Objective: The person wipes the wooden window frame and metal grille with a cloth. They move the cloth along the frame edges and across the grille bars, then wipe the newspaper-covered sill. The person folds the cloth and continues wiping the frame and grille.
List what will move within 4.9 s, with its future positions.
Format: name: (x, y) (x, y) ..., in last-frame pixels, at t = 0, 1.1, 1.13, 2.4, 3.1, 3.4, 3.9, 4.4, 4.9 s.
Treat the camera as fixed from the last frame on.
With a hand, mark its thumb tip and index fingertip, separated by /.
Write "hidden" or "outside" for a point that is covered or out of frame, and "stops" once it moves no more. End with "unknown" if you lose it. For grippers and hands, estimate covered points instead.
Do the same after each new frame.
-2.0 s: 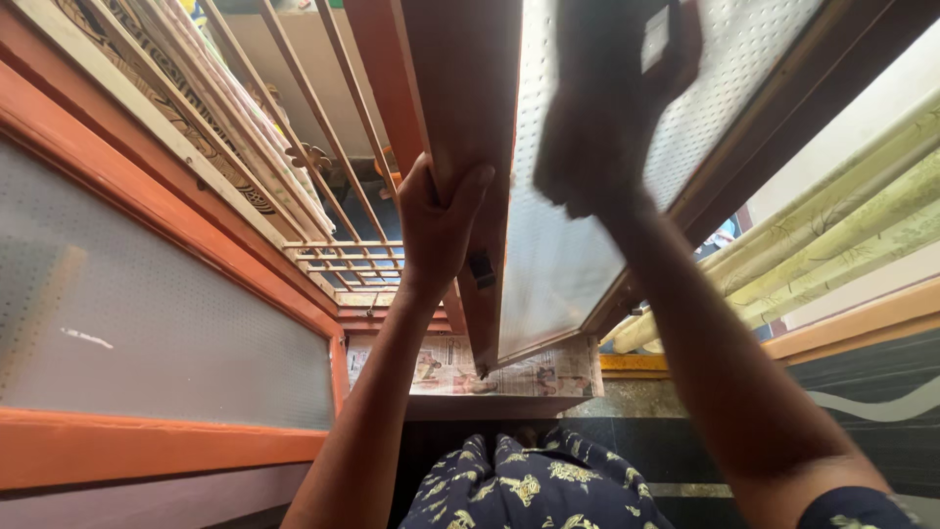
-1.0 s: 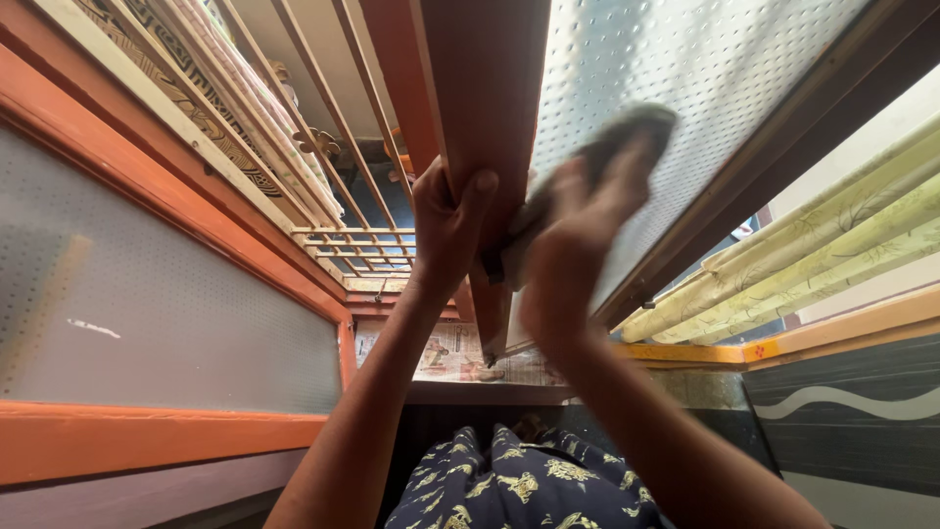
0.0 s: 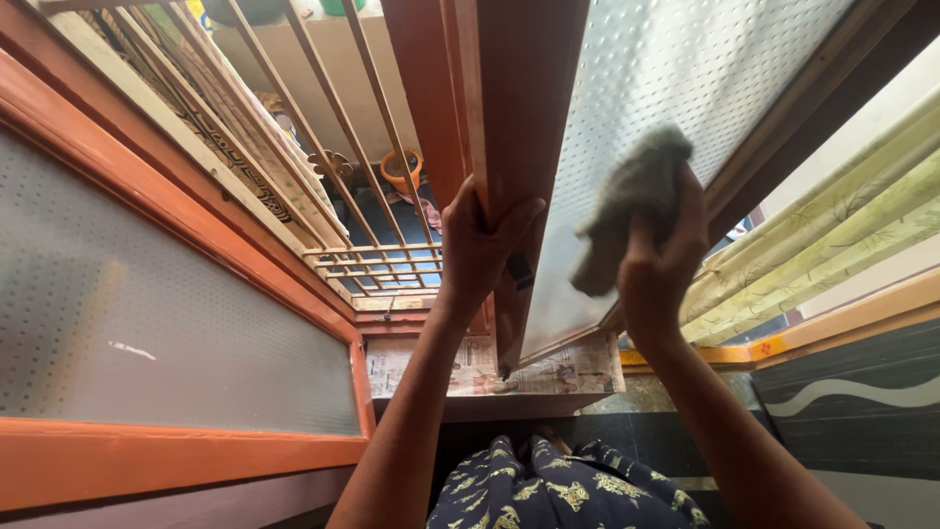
grey-green cleaning cloth: (632, 198) (592, 246) (590, 253) outside outside (689, 181) (753, 119) (538, 129) (506, 280)
wood-framed frosted glass window shutter: (632, 132) (662, 133) (662, 133) (625, 105) (630, 94) (619, 97) (616, 109) (613, 150) (604, 197)
left hand: (536, 205)/(513, 194) (566, 274)/(567, 260) (560, 270)/(562, 258) (505, 161)/(479, 165) (496, 166)/(476, 162) (491, 168)/(472, 158) (481, 171)/(469, 161) (463, 181)/(458, 183) (471, 222)/(476, 235)
right hand: (631, 212)/(649, 173) (622, 228)/(626, 192) (629, 227)/(634, 192) (700, 131)/(752, 108) outside (681, 174)/(747, 158) (730, 143)/(800, 144) (529, 154)/(550, 121) (504, 289)/(514, 273)

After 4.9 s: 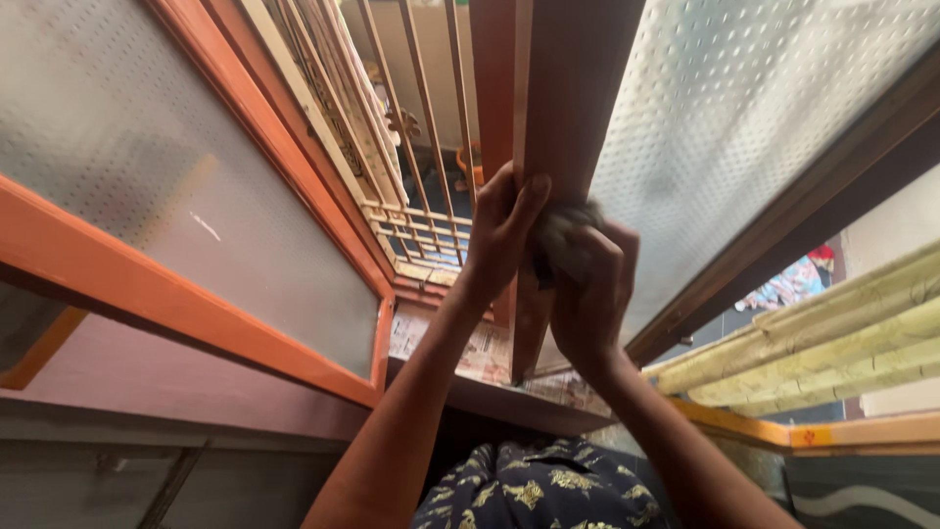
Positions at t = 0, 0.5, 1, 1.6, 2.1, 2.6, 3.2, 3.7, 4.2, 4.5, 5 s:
grey-green cleaning cloth: (561, 240) (548, 279) (573, 311) (575, 293) (730, 129) (654, 234) (747, 167) (733, 158) (669, 282) (680, 224) (602, 270)
wood-framed frosted glass window shutter: (683, 176) (693, 160) (692, 191) (717, 184) (714, 180) (720, 168) (686, 176) (690, 179) (698, 191) (698, 175) (710, 193)
left hand: (540, 177)/(542, 194) (505, 201)/(547, 208) (564, 228)/(553, 200) (582, 239)/(560, 208) (583, 238)/(567, 211) (576, 236)/(560, 193) (575, 236)/(564, 208) (577, 235)/(561, 220) stops
right hand: (556, 249)/(571, 232) (540, 298)/(562, 268) (567, 290)/(564, 279) (548, 293)/(578, 291) (683, 189)/(728, 155) (623, 249)/(683, 208) (711, 172)/(754, 147) (707, 194)/(770, 166) (710, 243)/(724, 246) (687, 215)/(714, 214) (587, 277)/(608, 244)

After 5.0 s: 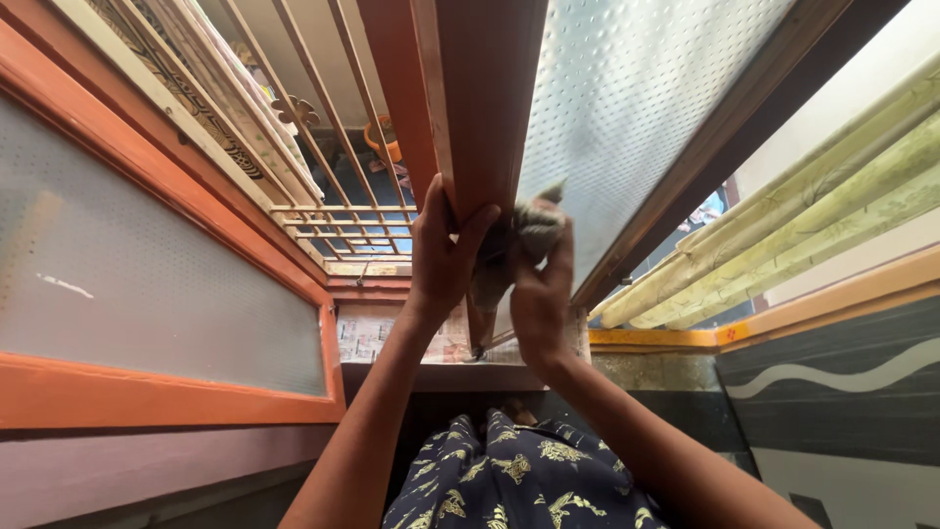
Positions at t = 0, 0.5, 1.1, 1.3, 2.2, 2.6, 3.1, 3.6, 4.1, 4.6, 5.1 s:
grey-green cleaning cloth: (526, 235) (521, 287) (564, 244) (596, 261) (633, 250) (587, 307) (618, 229) (603, 283) (563, 199) (471, 170) (605, 143)
wood-framed frosted glass window shutter: (609, 140) (605, 142) (625, 142) (625, 142) (625, 142) (625, 142) (625, 142) (625, 142) (625, 142) (582, 104) (550, 116)
left hand: (492, 207)/(470, 193) (489, 203)/(465, 193) (577, 280)/(557, 259) (568, 277)/(553, 251) (642, 304)/(612, 226) (572, 277)/(580, 250) (592, 252)/(585, 217) (603, 275)/(596, 261) (442, 204)/(367, 197) (415, 202)/(426, 200) (423, 199)/(413, 193)
right hand: (513, 245)/(526, 208) (511, 290)/(512, 263) (560, 267)/(572, 209) (605, 246)/(612, 220) (620, 266)/(605, 233) (612, 291)/(597, 244) (648, 235)/(646, 219) (635, 220)/(631, 212) (585, 200)/(600, 194) (431, 233)/(433, 210) (552, 140)/(562, 113)

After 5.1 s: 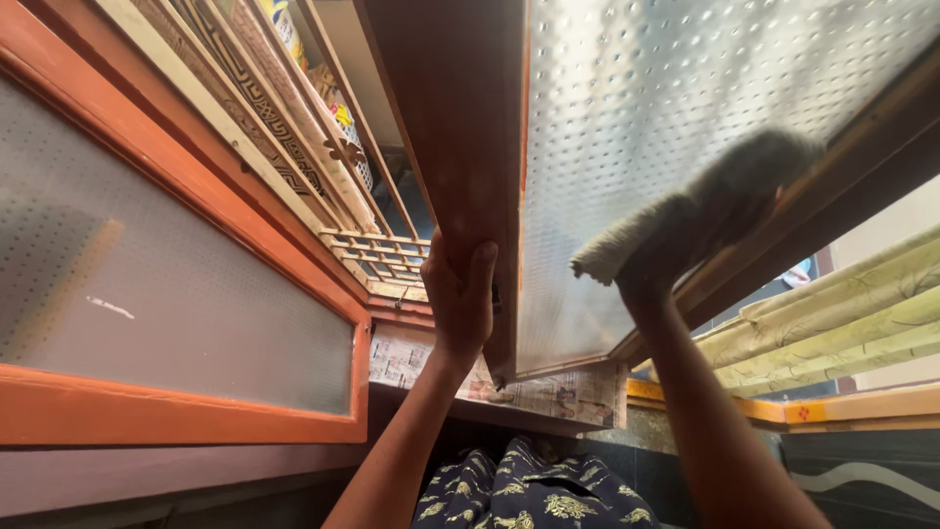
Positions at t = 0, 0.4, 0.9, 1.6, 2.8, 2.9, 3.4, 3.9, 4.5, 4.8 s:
grey-green cleaning cloth: (690, 203) (702, 192) (629, 296) (544, 278) (505, 341) (496, 353) (530, 378) (518, 303) (565, 309) (570, 304)
wood-framed frosted glass window shutter: (632, 169) (615, 162) (608, 162) (630, 210) (646, 206) (643, 206) (645, 217) (657, 222) (652, 213) (648, 221)
left hand: (489, 241)/(479, 233) (487, 234)/(475, 212) (487, 233)/(477, 216) (495, 252)/(484, 224) (479, 299)/(481, 295) (478, 297)/(480, 293) (486, 309)/(488, 296) (458, 301)/(488, 291) (459, 301)/(490, 299) (454, 303)/(490, 299)
right hand: (631, 193)/(645, 167) (643, 203)/(671, 177) (637, 290)/(677, 280) (531, 299)/(534, 268) (517, 315)/(518, 312) (515, 318)/(509, 316) (577, 310)/(544, 320) (468, 347)/(463, 314) (546, 298)/(587, 267) (516, 337)/(546, 296)

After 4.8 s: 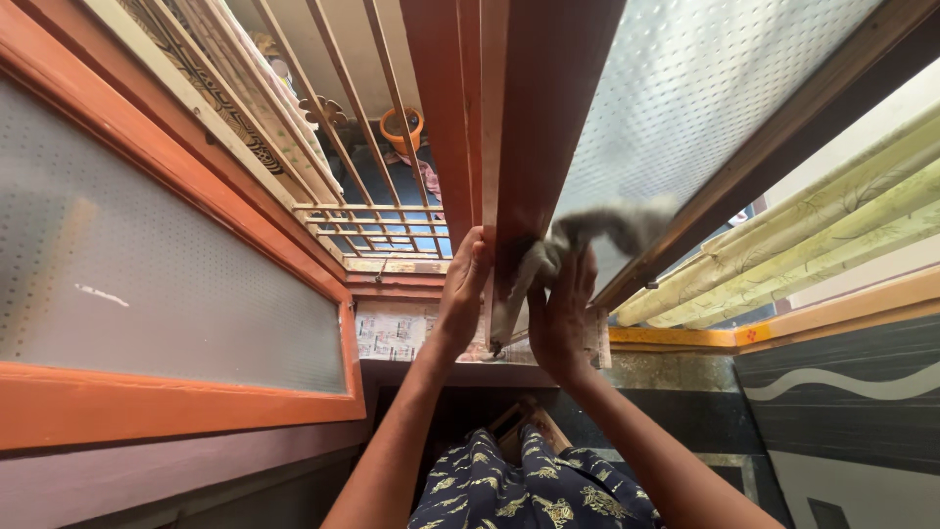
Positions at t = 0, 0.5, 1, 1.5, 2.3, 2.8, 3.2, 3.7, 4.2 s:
grey-green cleaning cloth: (585, 235) (562, 253) (632, 163) (678, 188) (716, 160) (698, 148) (617, 182) (568, 270) (592, 365)
wood-framed frosted glass window shutter: (654, 147) (633, 144) (610, 133) (603, 146) (607, 148) (608, 145) (613, 144) (635, 159) (718, 229)
left hand: (482, 244)/(509, 239) (523, 264)/(503, 232) (518, 240)/(489, 201) (505, 238)/(487, 216) (508, 230)/(491, 206) (510, 232)/(498, 212) (507, 234)/(495, 218) (534, 262)/(519, 252) (643, 401)/(621, 359)
right hand: (536, 274)/(561, 230) (530, 278)/(542, 256) (600, 191)/(668, 159) (653, 166)/(717, 158) (663, 164)/(691, 164) (637, 162)/(664, 154) (564, 204)/(592, 160) (548, 296)/(601, 254) (583, 340)/(561, 345)

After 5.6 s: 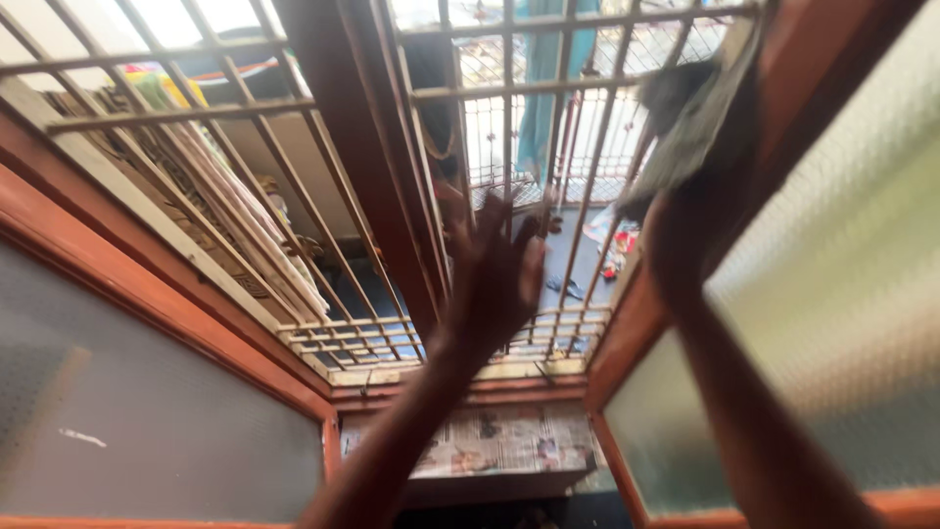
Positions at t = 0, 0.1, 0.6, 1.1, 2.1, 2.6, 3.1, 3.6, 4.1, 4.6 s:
grey-green cleaning cloth: (693, 129) (700, 27) outside (481, 26) (462, 63) (453, 80) (392, 70) (638, 87) (656, 79) (465, 98)
left hand: (539, 253)/(539, 208) (476, 173)/(472, 114) (400, 119)/(395, 126) (399, 123)/(397, 136) (410, 171)/(406, 167) (408, 172)/(405, 171) (405, 174)/(403, 166) (408, 171)/(403, 164) (409, 168)/(406, 166) (420, 167)/(420, 161)
right hand: (669, 112)/(715, 69) (643, 65)/(701, 11) (617, 22)/outside (495, 48)/(492, 22) unknown

